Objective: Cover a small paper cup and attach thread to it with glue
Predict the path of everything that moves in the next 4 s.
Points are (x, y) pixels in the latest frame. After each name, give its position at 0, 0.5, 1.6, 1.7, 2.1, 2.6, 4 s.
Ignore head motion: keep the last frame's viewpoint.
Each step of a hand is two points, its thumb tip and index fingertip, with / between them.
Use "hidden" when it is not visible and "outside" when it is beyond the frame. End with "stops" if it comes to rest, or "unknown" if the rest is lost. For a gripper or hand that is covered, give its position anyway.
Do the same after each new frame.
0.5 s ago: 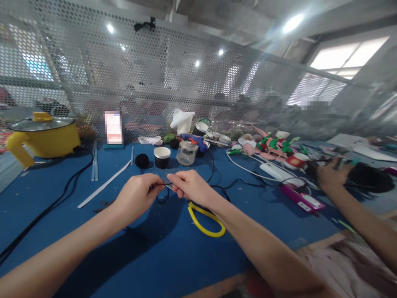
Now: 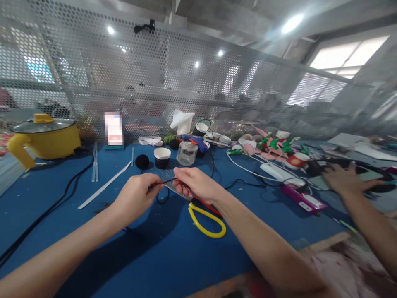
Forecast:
left hand: (162, 184)/(162, 191) (169, 184)/(166, 193) (173, 185)/(169, 193) (173, 186)/(170, 194) (168, 186)/(165, 196) (167, 190)/(162, 199) (161, 180)/(160, 187)
right hand: (172, 167)/(175, 184) (173, 166)/(170, 178) (174, 166)/(173, 179) (174, 165)/(176, 183) (168, 178)/(175, 188) (168, 174)/(177, 192) (168, 190)/(169, 188)

